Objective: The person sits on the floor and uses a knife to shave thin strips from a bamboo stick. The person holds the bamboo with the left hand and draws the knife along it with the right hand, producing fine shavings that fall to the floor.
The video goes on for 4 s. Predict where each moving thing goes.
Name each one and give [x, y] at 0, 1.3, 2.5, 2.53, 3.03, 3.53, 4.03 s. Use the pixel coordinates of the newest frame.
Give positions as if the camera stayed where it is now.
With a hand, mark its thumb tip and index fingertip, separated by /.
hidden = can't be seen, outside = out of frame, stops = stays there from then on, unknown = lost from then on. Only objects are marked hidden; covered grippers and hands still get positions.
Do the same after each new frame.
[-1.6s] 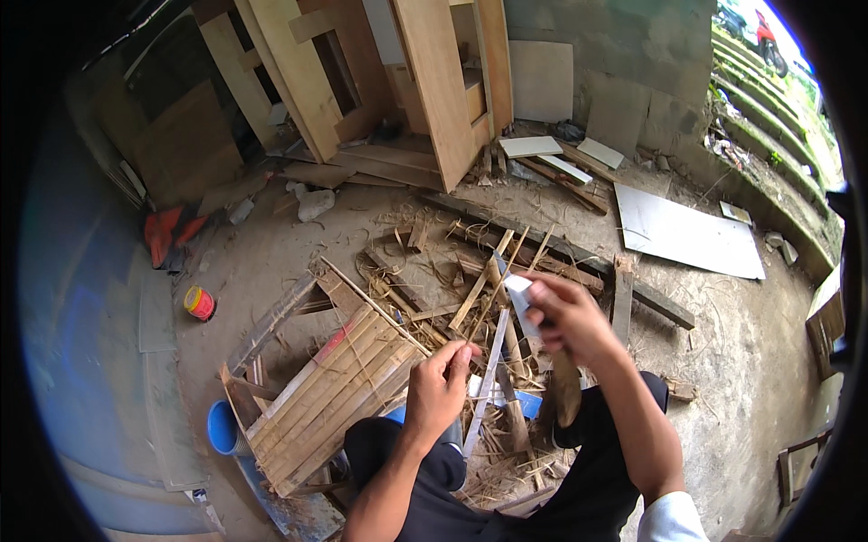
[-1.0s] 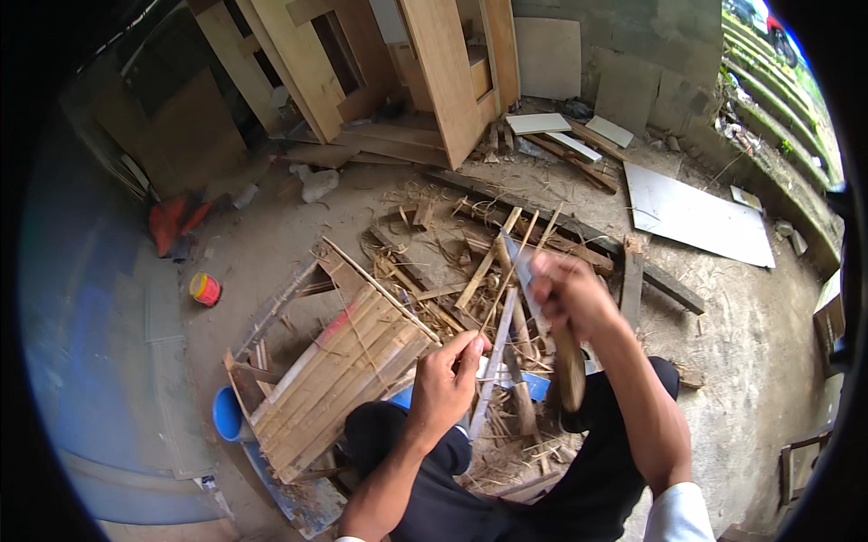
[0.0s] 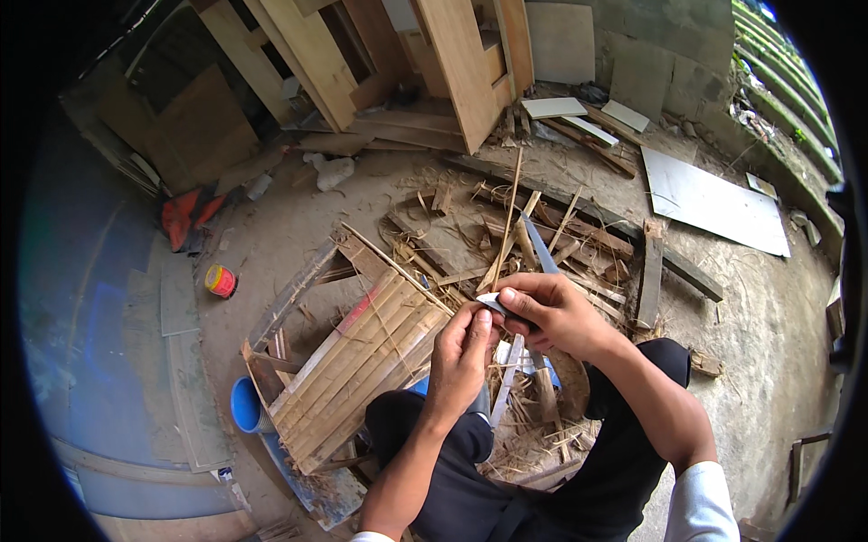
knife with a long wooden handle: [551, 339] [631, 240] [623, 251] [631, 249] [565, 336] [569, 325] [564, 331]
thin bamboo stick: [507, 228] [552, 263] [559, 284] [558, 280] [528, 244] [529, 245] [534, 239]
left hand: [486, 312]/[501, 320] [505, 331]/[511, 339] [514, 339]/[517, 354] [518, 345]/[519, 360] [502, 311]/[503, 310] stops
right hand: [504, 292]/[489, 301] [637, 186]/[620, 189] [603, 200]/[591, 210] [629, 173]/[611, 177] [522, 272]/[516, 291] [528, 271]/[525, 282] [539, 267]/[528, 284]

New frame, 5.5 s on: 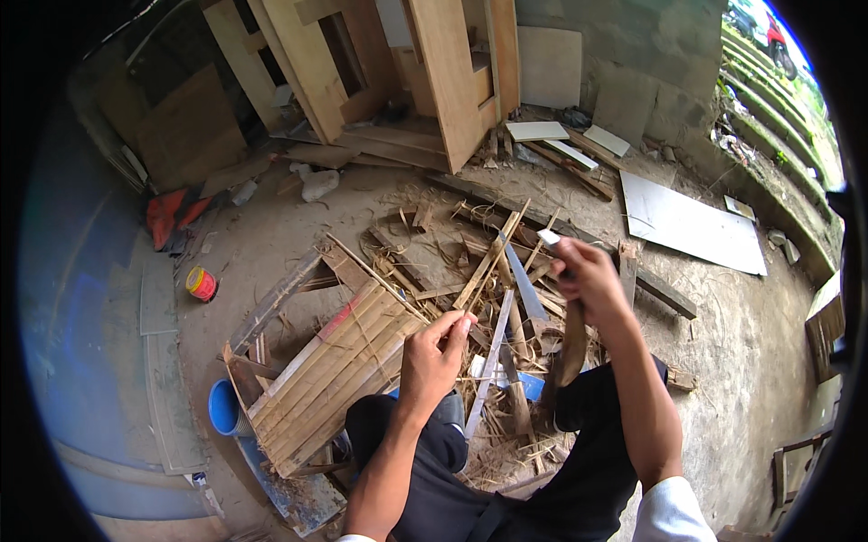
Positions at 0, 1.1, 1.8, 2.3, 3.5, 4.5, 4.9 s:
knife with a long wooden handle: [574, 305] [555, 313] [526, 348] [544, 337] [545, 340] [574, 305] [538, 331]
thin bamboo stick: [498, 257] [516, 259] [509, 268] [511, 264] [512, 263] [497, 262] [503, 264]
left hand: [465, 325]/[470, 324] [487, 316]/[483, 309] [474, 325]/[468, 316] [479, 324]/[472, 314] [476, 326]/[468, 315] [464, 323]/[462, 314] [469, 324]/[465, 318]
right hand: [563, 241]/[547, 244] [525, 249]/[520, 265] [504, 288]/[488, 301] [510, 272]/[506, 289] [507, 280]/[497, 297] [562, 240]/[553, 250] [510, 264]/[499, 275]

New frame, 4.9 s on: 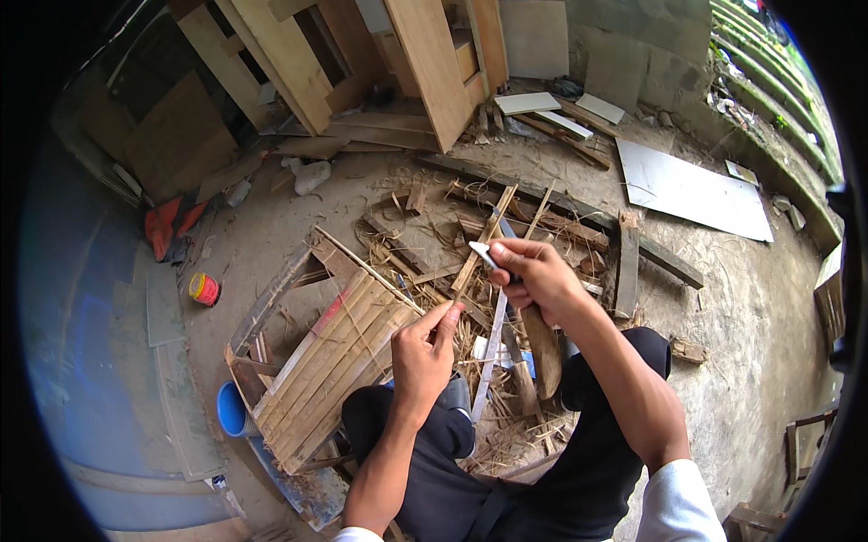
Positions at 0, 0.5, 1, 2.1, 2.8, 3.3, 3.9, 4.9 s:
knife with a long wooden handle: [530, 313] [593, 250] [530, 313] [572, 276] [539, 297] [521, 330] [582, 303] [567, 275]
thin bamboo stick: [488, 244] [489, 253] [487, 244] [520, 247] [491, 247] [484, 242] [452, 223] [519, 257]
left hand: [457, 310]/[454, 303] [456, 316]/[461, 316] [458, 309]/[459, 308] [478, 319]/[481, 320] [461, 314]/[467, 323] [457, 309]/[469, 321] [450, 303]/[459, 302] [471, 325]/[482, 335]
right hand: [495, 244]/[484, 256] [593, 178]/[583, 189] [492, 248]/[484, 263] [548, 210]/[541, 221] [515, 224]/[510, 241] [485, 268]/[467, 276] [520, 271]/[533, 272] [555, 201]/[549, 211]

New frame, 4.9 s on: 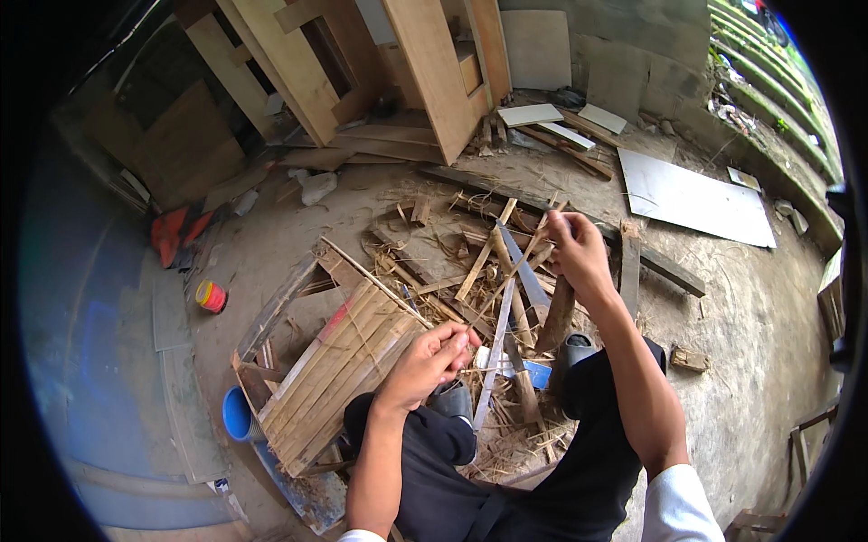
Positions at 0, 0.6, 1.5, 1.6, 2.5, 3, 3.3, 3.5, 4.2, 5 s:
knife with a long wooden handle: [564, 285] [513, 337] [558, 275] [580, 262] [528, 331] [575, 262] [603, 260] [540, 324] [534, 339] [582, 265]
thin bamboo stick: [517, 268] [481, 217] [508, 254] [520, 260] [484, 238] [521, 260] [493, 247] [482, 220] [490, 225] [526, 259]
left hand: [470, 333]/[480, 343] [443, 311]/[458, 311] [477, 327]/[484, 333] [483, 335]/[489, 342] [462, 317]/[468, 333] [483, 333]/[489, 348] [462, 323]/[474, 333] [452, 310]/[468, 322] [463, 313]/[476, 324] [485, 332]/[495, 346]
right hand: [552, 213]/[547, 223] [463, 299]/[464, 313] [540, 211]/[535, 228] [565, 201]/[559, 217] [488, 263]/[494, 287] [555, 203]/[553, 216] [599, 194]/[591, 206] [508, 267]/[498, 267] [481, 290]/[474, 307] [568, 202]/[562, 212]

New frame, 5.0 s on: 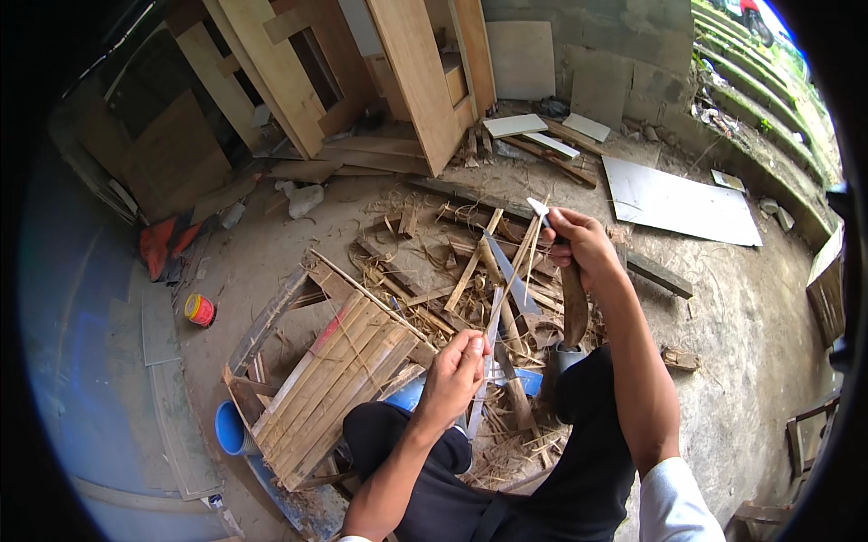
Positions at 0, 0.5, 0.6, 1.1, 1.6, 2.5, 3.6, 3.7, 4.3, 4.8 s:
knife with a long wooden handle: [571, 271] [525, 335] [519, 333] [518, 348] [523, 334] [539, 315] [536, 319] [546, 312] [542, 315] [625, 240]
thin bamboo stick: [517, 267] [495, 239] [491, 234] [486, 233] [481, 244] [501, 243] [494, 252] [498, 250] [501, 253] [491, 266]
left hand: [479, 339]/[489, 353] [458, 322]/[470, 325] [459, 326]/[471, 327] [459, 329]/[459, 328] [456, 331]/[459, 329] [464, 336]/[463, 340] [454, 342]/[462, 347] [455, 342]/[462, 346] [454, 341]/[455, 338] [434, 348]/[440, 350]
right hand: [556, 210]/[550, 220] [487, 279]/[469, 283] [478, 279]/[471, 295] [470, 297]/[468, 316] [485, 272]/[485, 291] [501, 257]/[499, 275] [499, 256]/[493, 277] [502, 254]/[495, 274] [507, 257]/[507, 277] [622, 192]/[611, 198]

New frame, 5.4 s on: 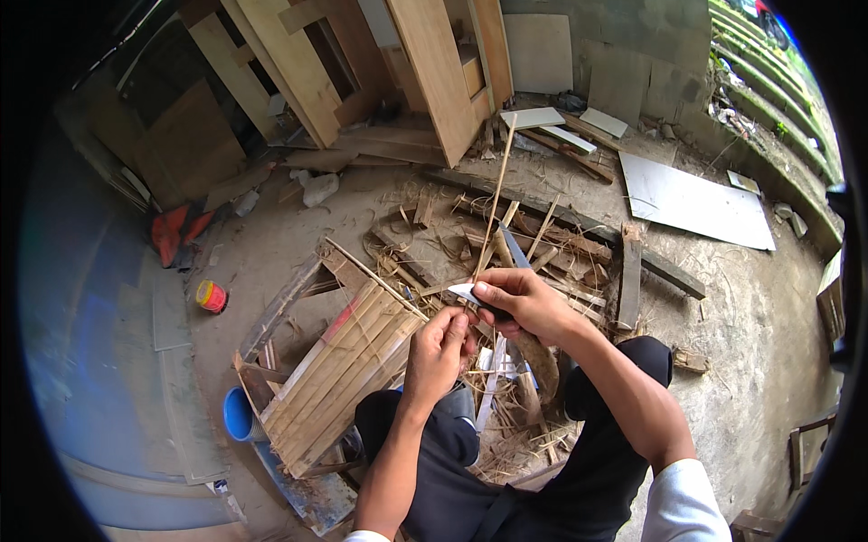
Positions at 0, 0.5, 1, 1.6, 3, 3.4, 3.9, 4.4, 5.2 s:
knife with a long wooden handle: [521, 335] [525, 338] [557, 302] [585, 277] [529, 319] [556, 290] [580, 272] [575, 297] [612, 259]
thin bamboo stick: [494, 210] [497, 217] [521, 234] [531, 251] [512, 240] [522, 246] [529, 253] [512, 236] [545, 261]
left hand: [466, 315]/[478, 323] [463, 313]/[475, 328] [474, 325]/[473, 320] [470, 334]/[470, 335] [464, 322]/[465, 320] [466, 324]/[467, 321] [473, 330]/[475, 332] [458, 327]/[466, 333] [480, 341]/[489, 353]
right hand: [480, 286]/[474, 301] [478, 293]/[471, 312] [519, 246]/[512, 262] [564, 218]/[558, 227] [497, 259]/[492, 279] [530, 232]/[524, 251] [559, 211]/[553, 223] [555, 233]/[539, 243] [589, 199]/[586, 212]

